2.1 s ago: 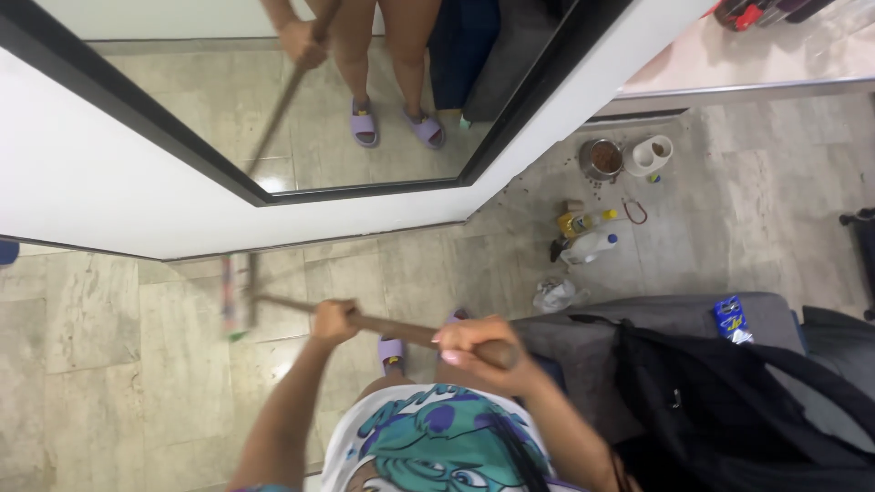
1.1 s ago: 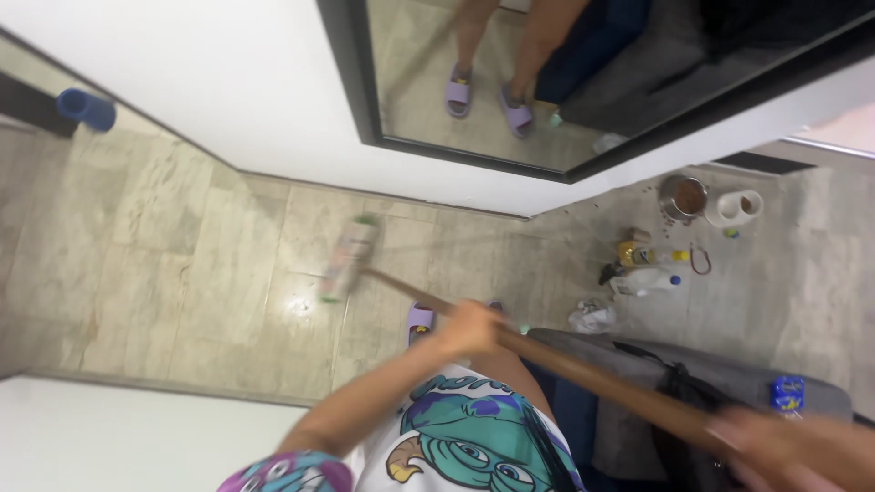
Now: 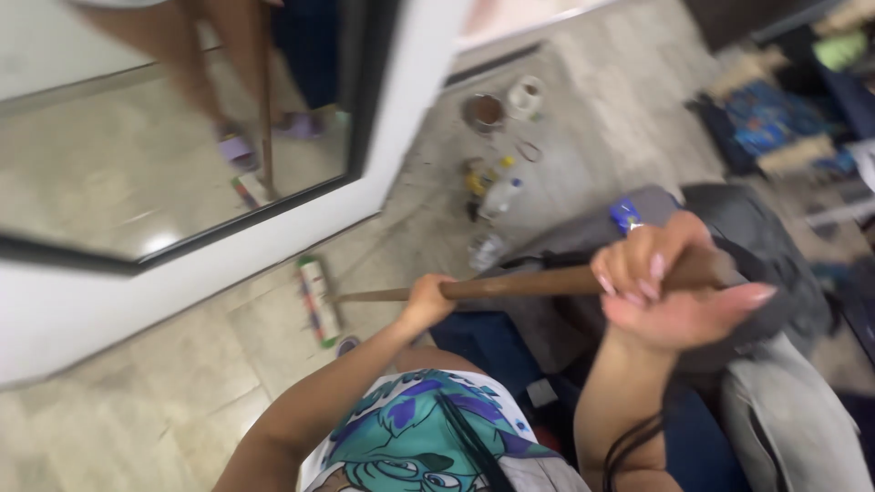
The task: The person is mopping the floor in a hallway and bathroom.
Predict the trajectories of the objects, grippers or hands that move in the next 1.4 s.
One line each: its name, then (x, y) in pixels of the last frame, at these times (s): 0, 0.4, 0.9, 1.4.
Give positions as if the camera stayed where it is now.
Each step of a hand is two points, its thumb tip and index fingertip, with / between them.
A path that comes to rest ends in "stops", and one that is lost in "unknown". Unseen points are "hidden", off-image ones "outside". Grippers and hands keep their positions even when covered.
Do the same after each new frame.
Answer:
green and white broom with dark wooden handle: (440, 291) (603, 274) (616, 264) (635, 236)
left hand: (449, 300)/(455, 285) (582, 300)/(590, 283) (591, 267)/(589, 252) (602, 252)/(606, 230)
right hand: (754, 302)/(655, 279) (685, 358)/(692, 348) (646, 358)/(666, 347) (625, 290)/(643, 285)

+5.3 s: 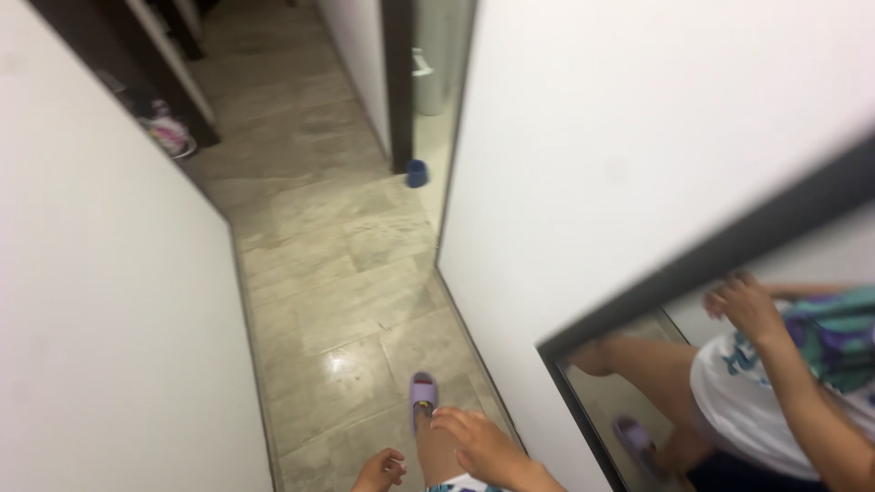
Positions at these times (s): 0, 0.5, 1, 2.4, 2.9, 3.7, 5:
right hand: (459, 450)/(435, 425) (406, 254)/(378, 242) (368, 217)/(358, 203) (427, 109)/(435, 104) (499, 81)/(508, 79) (574, 41)/(577, 39) outside

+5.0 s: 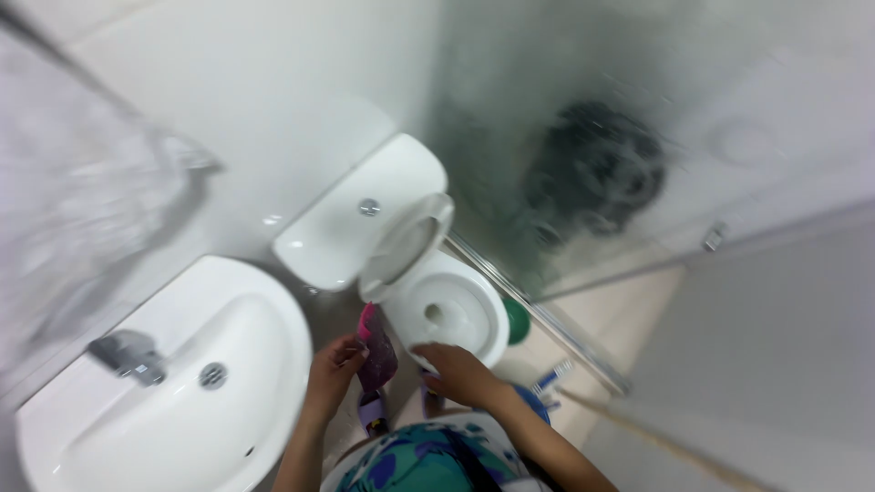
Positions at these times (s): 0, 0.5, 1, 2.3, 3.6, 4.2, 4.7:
pink and purple scrubbing cloth: (376, 348) (444, 246) (514, 261) (546, 254) stops
dark brown wooden door: (789, 483) (789, 483) (789, 483) (789, 483) outside outside outside
left hand: (364, 354)/(365, 340) (413, 285)/(410, 262) (397, 273)/(400, 266) (428, 279)/(437, 275) (473, 306)/(480, 306) (447, 348)/(453, 348) (492, 376)/(500, 382)
right hand: (428, 382)/(415, 350) (455, 281)/(450, 277) (522, 297)/(523, 298) (554, 353)/(553, 353) (663, 366)/(666, 377) (618, 374)/(622, 387) (508, 442)/(522, 446)

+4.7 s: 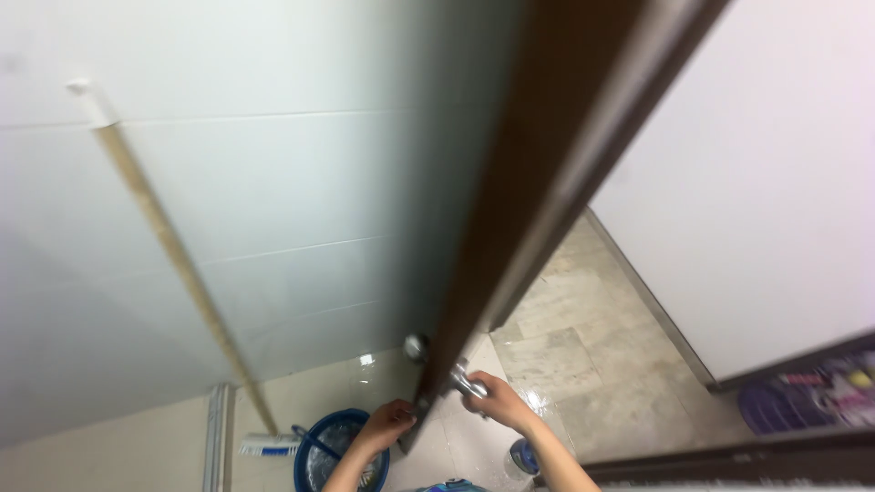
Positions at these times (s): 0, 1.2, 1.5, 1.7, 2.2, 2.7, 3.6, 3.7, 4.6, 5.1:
blue and white broom with light wooden handle: (185, 271) (185, 271) (185, 271) (42, 226) (99, 65) (475, 114) (500, 119) (435, 113) (444, 257) (548, 256)
dark brown wooden door: (526, 205) (420, 155) (420, 155) (420, 155) (420, 155) outside (798, 224) (666, 185) (325, 91) (313, 161)
left hand: (412, 418)/(414, 406) (253, 351)/(256, 351) (97, 299)/(29, 300) (118, 274)/(81, 271) (136, 171)/(119, 166) (450, 138)/(439, 131) (404, 161)/(387, 166) (350, 174)/(325, 178) (459, 248)/(431, 214) (354, 285)/(341, 267)
right hand: (469, 399)/(467, 385) (437, 349)/(436, 316) (386, 330)/(378, 305) (376, 340)/(367, 317) (465, 388)/(474, 384) outside (524, 380)/(548, 388) (484, 353)/(512, 358) (412, 325)/(417, 321) (500, 274)/(507, 282)

